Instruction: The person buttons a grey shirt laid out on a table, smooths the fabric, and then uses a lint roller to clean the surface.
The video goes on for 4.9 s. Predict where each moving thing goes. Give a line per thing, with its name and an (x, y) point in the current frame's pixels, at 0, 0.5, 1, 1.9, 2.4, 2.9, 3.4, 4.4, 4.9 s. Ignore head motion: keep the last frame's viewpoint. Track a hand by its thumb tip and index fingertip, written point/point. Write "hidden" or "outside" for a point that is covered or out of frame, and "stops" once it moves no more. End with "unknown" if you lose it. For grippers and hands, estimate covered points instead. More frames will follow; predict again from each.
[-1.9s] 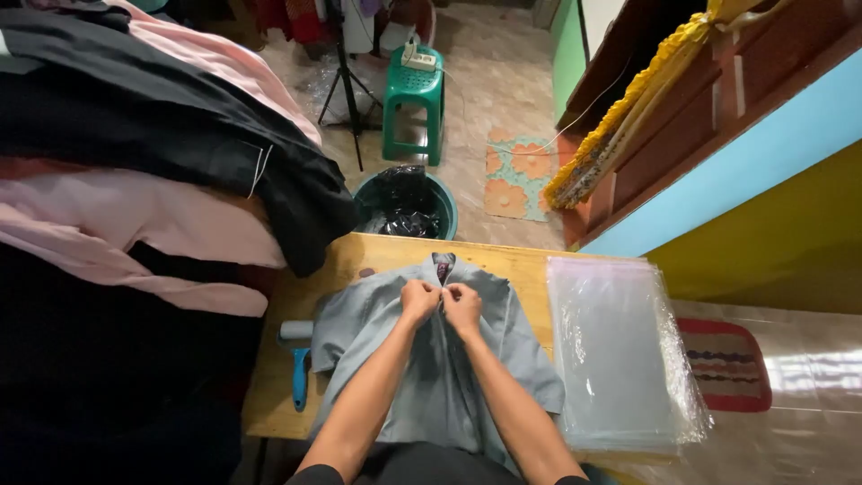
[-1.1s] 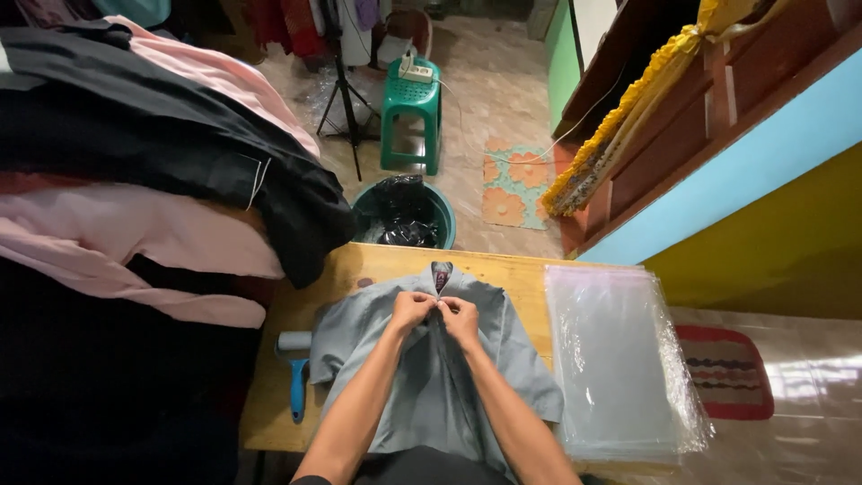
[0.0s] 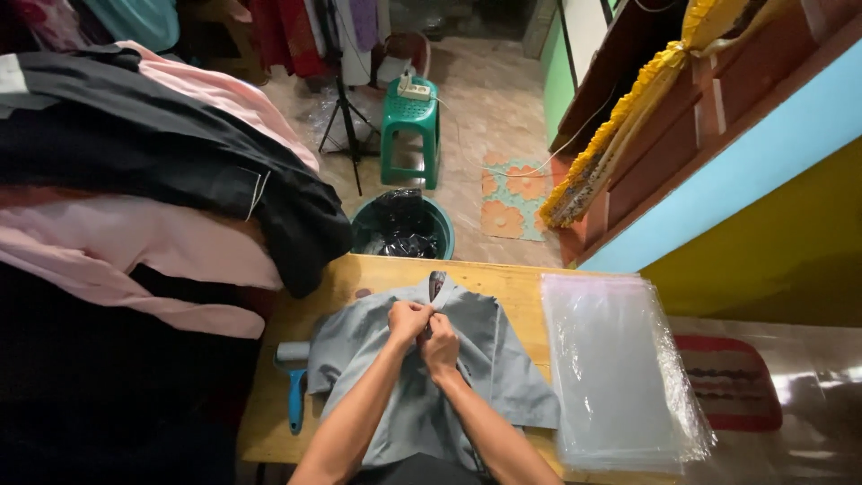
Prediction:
left hand: (430, 310)/(429, 311) (432, 307)/(429, 310) (431, 305)/(429, 309) (438, 314)/(434, 318) (430, 308)/(432, 312) (428, 306)/(432, 315) (437, 303)/(435, 310) (412, 364)/(400, 342) (426, 339)/(422, 336)
right hand: (418, 325)/(425, 320) (428, 319)/(432, 312) (429, 317)/(430, 313) (436, 317)/(437, 314) (434, 315)/(435, 314) (436, 310)/(436, 312) (442, 310)/(441, 312) (468, 382)/(476, 364) (441, 354)/(447, 341)

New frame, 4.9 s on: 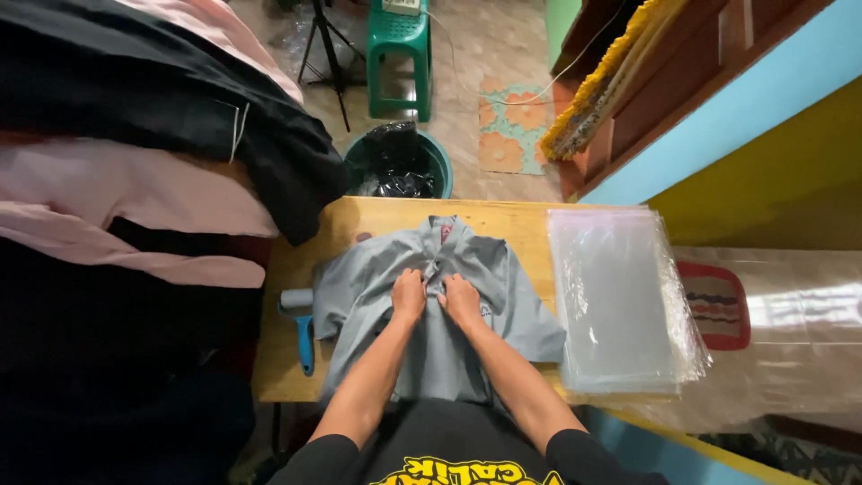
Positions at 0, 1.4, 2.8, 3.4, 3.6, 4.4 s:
left hand: (423, 283)/(419, 280) (434, 275)/(438, 271) (436, 276)/(435, 274) (436, 273)/(437, 276) (432, 272)/(434, 272) (433, 278)/(430, 276)
right hand: (439, 297)/(445, 284) (442, 279)/(443, 280) stops

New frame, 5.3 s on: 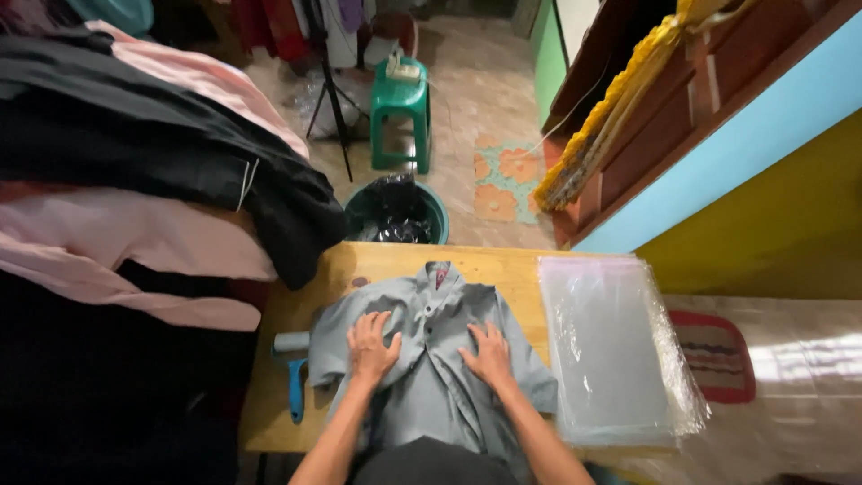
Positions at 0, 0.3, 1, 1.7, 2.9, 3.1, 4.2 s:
grey button-up shirt: (427, 370) (428, 363) (428, 336) (430, 342) (435, 365) (438, 366) (433, 347)
left hand: (399, 335)/(390, 314) (391, 351)/(382, 324) (384, 382)/(382, 379) (376, 434)/(362, 417) (430, 450)/(428, 446) (449, 476)/(437, 453) (418, 401)/(420, 387)
right hand: (461, 351)/(468, 326) (459, 364)/(466, 331) (464, 387)/(475, 382) (476, 436)/(493, 440) (476, 423)/(483, 414) (482, 423)/(495, 412) (443, 440)/(449, 432)

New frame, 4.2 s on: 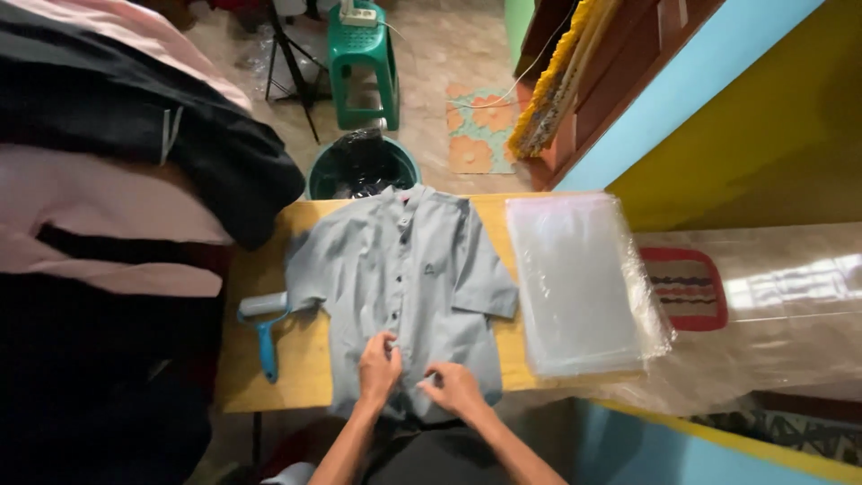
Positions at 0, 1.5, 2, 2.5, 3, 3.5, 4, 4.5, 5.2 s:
left hand: (393, 351)/(394, 338) (405, 292)/(406, 287) (410, 293)/(404, 285) (404, 282)/(403, 284) (405, 284)/(408, 286) (402, 279)/(405, 284) (401, 279)/(402, 281) (401, 278)/(402, 278) (398, 274)/(399, 275)
right hand: (419, 385)/(425, 377) (426, 311)/(426, 308) (411, 294)/(423, 288) (404, 283)/(407, 283) (403, 282)/(408, 283) (403, 278)/(407, 280) (402, 279)/(401, 281) stops

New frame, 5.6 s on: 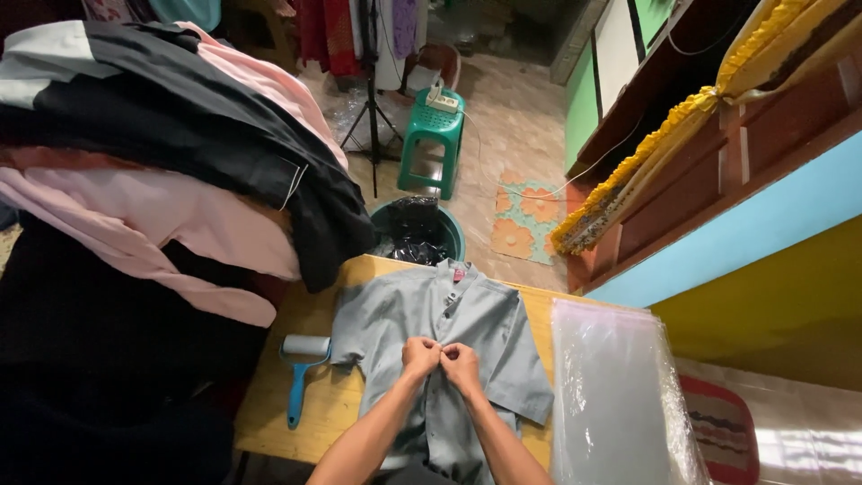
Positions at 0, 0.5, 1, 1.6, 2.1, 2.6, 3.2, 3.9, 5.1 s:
left hand: (438, 345)/(440, 345) (440, 341)/(441, 339) (441, 341)/(439, 340) (414, 350)/(402, 318) (429, 371)/(435, 338) (428, 368)/(424, 356) (432, 363)/(441, 358) (442, 365)/(436, 358) (445, 367)/(442, 369)
right hand: (439, 352)/(442, 350) (444, 346)/(445, 348) (442, 345)/(442, 346) (465, 356)/(483, 329) (445, 355)/(456, 338) (438, 365)/(449, 361) (441, 371)/(450, 369) (439, 354)/(450, 365) (441, 366)/(445, 368)

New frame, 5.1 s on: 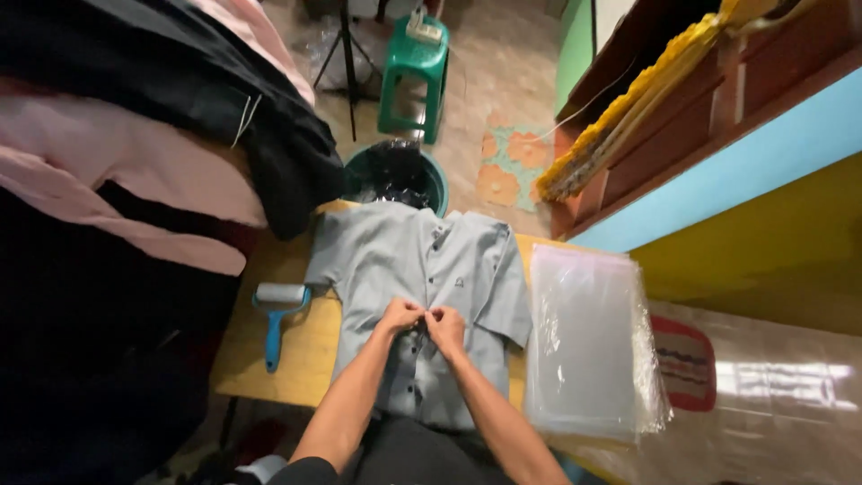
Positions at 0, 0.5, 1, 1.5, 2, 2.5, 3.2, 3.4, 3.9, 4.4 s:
left hand: (429, 312)/(426, 314) (429, 319)/(432, 315) (426, 317)/(427, 315) (424, 318)/(426, 314) (426, 314)/(422, 320) (421, 314)/(419, 314) (418, 309)/(418, 308) (416, 311)/(418, 309) (425, 311)/(426, 301) (387, 329)/(375, 296)
right hand: (425, 312)/(429, 313) (430, 318)/(433, 324) (424, 316)/(424, 316) (426, 317)/(425, 318) (422, 323)/(425, 323) (422, 320)/(423, 321) (423, 316)/(424, 315) (421, 317)/(424, 316) (431, 315)/(439, 321) (439, 348)/(460, 325)

